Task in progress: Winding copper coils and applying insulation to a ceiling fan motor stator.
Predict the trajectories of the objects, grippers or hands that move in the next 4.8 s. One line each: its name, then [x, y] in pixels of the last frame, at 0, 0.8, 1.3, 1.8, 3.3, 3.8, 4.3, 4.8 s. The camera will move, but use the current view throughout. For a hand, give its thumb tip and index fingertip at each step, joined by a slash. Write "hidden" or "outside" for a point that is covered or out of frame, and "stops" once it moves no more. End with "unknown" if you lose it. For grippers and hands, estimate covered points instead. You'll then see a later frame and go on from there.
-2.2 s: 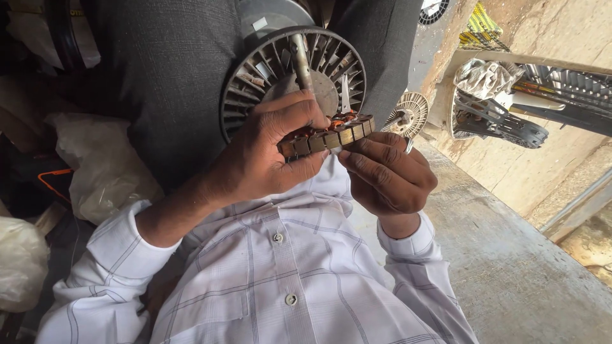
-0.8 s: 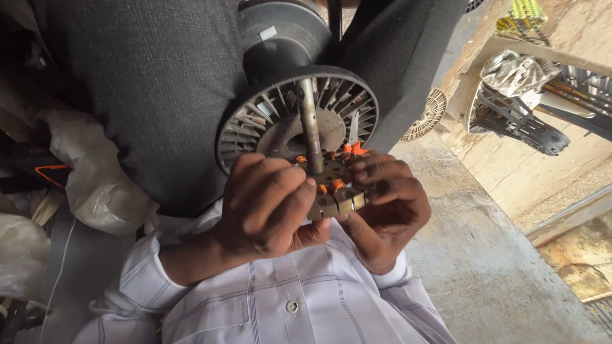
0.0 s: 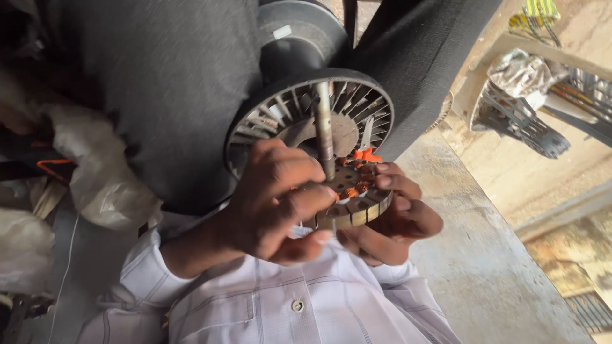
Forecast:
fan stator with copper coils and shaft: [342, 194] [331, 186] [331, 186] [338, 185] [339, 184] [341, 178] stops
small white insulation piece: hidden [289, 208] [303, 280] [375, 252] [343, 231] [334, 224] stops
left hand: [328, 237]/[326, 194] [273, 212]/[283, 204] [299, 278]/[304, 275] [329, 231]/[329, 225] [325, 216]/[340, 228] [327, 214]/[340, 218] [327, 214]/[339, 221] [323, 205]/[339, 214]
right hand: [330, 226]/[350, 233] [337, 236]/[345, 241] [304, 285]/[315, 283] [379, 252]/[389, 257] [344, 227]/[349, 237] [348, 220]/[337, 231] [345, 219]/[334, 230] [352, 219]/[337, 225]

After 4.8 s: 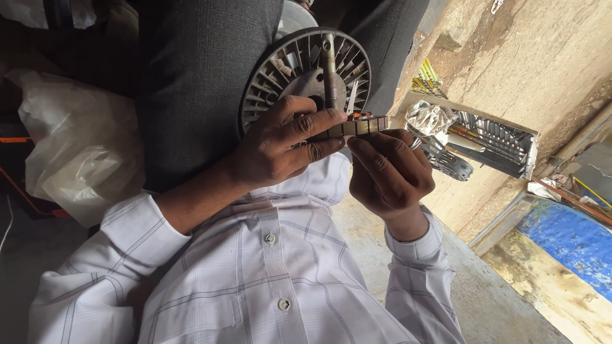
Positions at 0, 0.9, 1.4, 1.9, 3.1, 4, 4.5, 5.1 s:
fan stator with copper coils and shaft: [341, 127] [344, 117] [354, 112] [359, 107] [390, 137] stops
left hand: [327, 148]/[347, 142] [347, 147]/[323, 59] [362, 132]/[354, 99] [369, 127]/[347, 119] [296, 146]/[283, 143] [286, 155]/[275, 150] stops
right hand: [360, 142]/[353, 135] [345, 142]/[380, 140] [371, 135]/[403, 129] [374, 127]/[403, 129] [316, 176]/[323, 167] [301, 158]/[310, 144] [296, 161]/[302, 146] [305, 159]/[310, 150]

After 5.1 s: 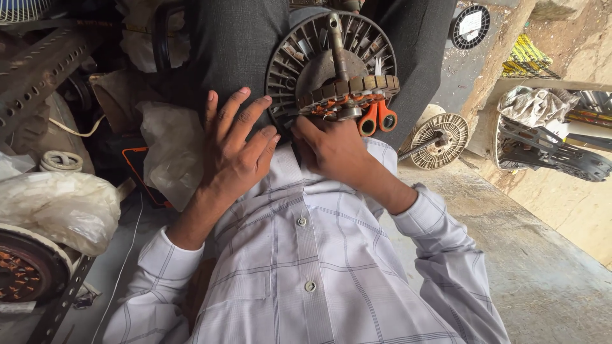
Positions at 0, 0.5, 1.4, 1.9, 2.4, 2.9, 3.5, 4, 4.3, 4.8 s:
blue-handled screwdriver: hidden hidden hidden hidden hidden hidden [479, 26] [405, 159] [362, 141] [349, 127]
left hand: [278, 138]/[270, 135] [280, 136]/[273, 135] [282, 134]/[273, 130] [278, 130]/[269, 126] [269, 129]/[268, 134] [284, 143]/[282, 136] [278, 129]/[278, 130] [271, 122]/[269, 115] [281, 133]/[280, 126] [284, 136]/[291, 125]
right hand: [300, 141]/[299, 131] [300, 144]/[297, 116] [299, 148]/[288, 129] [373, 157]/[383, 171] [349, 159]/[357, 158] unknown

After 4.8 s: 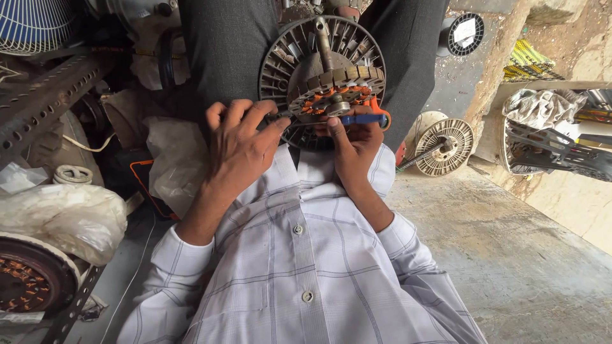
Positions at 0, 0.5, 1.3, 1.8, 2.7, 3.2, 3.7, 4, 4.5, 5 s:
fan stator with copper coils and shaft: [336, 92] [336, 92] [336, 92] [336, 92] [336, 92] [316, 88] [311, 92] stops
blue-handled screwdriver: [342, 120] [335, 128] [342, 118] [350, 137] [314, 136] stops
small white insulation piece: [285, 118] [281, 115] [287, 118] [289, 142] [311, 162] [322, 92] [316, 95] [316, 93] hidden hidden
left hand: [280, 132]/[286, 122] [279, 128]/[282, 119] [277, 129]/[287, 122] [282, 136]/[283, 136] [306, 156]/[302, 159] [312, 102]/[301, 75] [302, 99]/[303, 84] [306, 97]/[304, 83] [311, 97]/[311, 84] [304, 95]/[304, 84]
right hand: [334, 119]/[342, 115] [324, 125]/[334, 121] [333, 115]/[341, 111] [357, 136]/[360, 122] [303, 172]/[322, 164] [330, 91]/[335, 88] [322, 97]/[320, 93] [321, 93]/[319, 85] [325, 95]/[320, 84] [327, 106]/[319, 92]

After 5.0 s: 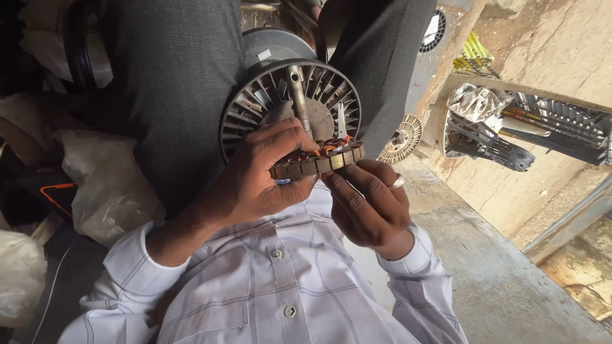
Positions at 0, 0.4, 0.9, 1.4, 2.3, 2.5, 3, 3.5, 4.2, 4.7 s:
fan stator with copper coils and shaft: [318, 160] [326, 158] [328, 147] [336, 153] [328, 142] [328, 142] [328, 142] [328, 142] [322, 155] [329, 150]
small white insulation piece: hidden hidden hidden hidden hidden hidden [316, 210] [330, 231] [333, 174] [333, 167]
left hand: [316, 179]/[313, 159] [330, 177]/[315, 148] [332, 155]/[322, 138] [328, 168]/[333, 135] [281, 171]/[280, 166] [281, 170]/[277, 167] [309, 218]/[314, 214] [321, 228]/[309, 217] [313, 175]/[317, 151] [322, 168]/[312, 154]
right hand: [333, 179]/[331, 171] [339, 177]/[357, 172] [343, 163]/[373, 165] [330, 184]/[355, 179] [317, 207]/[321, 194] [319, 211]/[323, 198] [319, 225]/[320, 204] [331, 233]/[350, 233] [333, 173]/[340, 175] [337, 161]/[341, 162]

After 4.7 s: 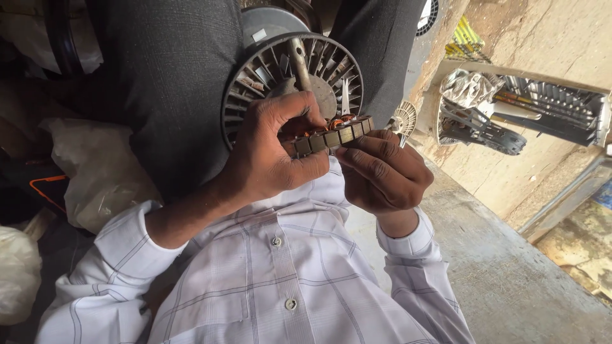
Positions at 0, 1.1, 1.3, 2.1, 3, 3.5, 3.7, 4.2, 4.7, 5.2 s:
fan stator with copper coils and shaft: [327, 137] [326, 141] [328, 143] [331, 129] [331, 163] stops
orange-handled scissors: [345, 109] [345, 109] [345, 109] [345, 109] [346, 141] [324, 125] [317, 126] [339, 120] [320, 140] [320, 156]
white insulation strip: hidden hidden hidden hidden hidden hidden hidden hidden [327, 195] [327, 236]
left hand: [322, 153]/[312, 139] [319, 160]/[314, 131] [323, 159]/[316, 133] [333, 128]/[319, 125] [308, 94]/[315, 82] [293, 91]/[293, 80] [290, 99]/[283, 90] [292, 113]/[288, 103] [313, 191]/[316, 179] [321, 243]/[314, 233]
right hand: [337, 145]/[341, 146] [334, 155]/[335, 150] [327, 149]/[349, 148] [343, 140]/[377, 143] [358, 172]/[365, 165] [337, 163]/[354, 137] [340, 169]/[352, 147] [356, 170]/[372, 150] [341, 202]/[363, 171] [324, 238]/[342, 198]

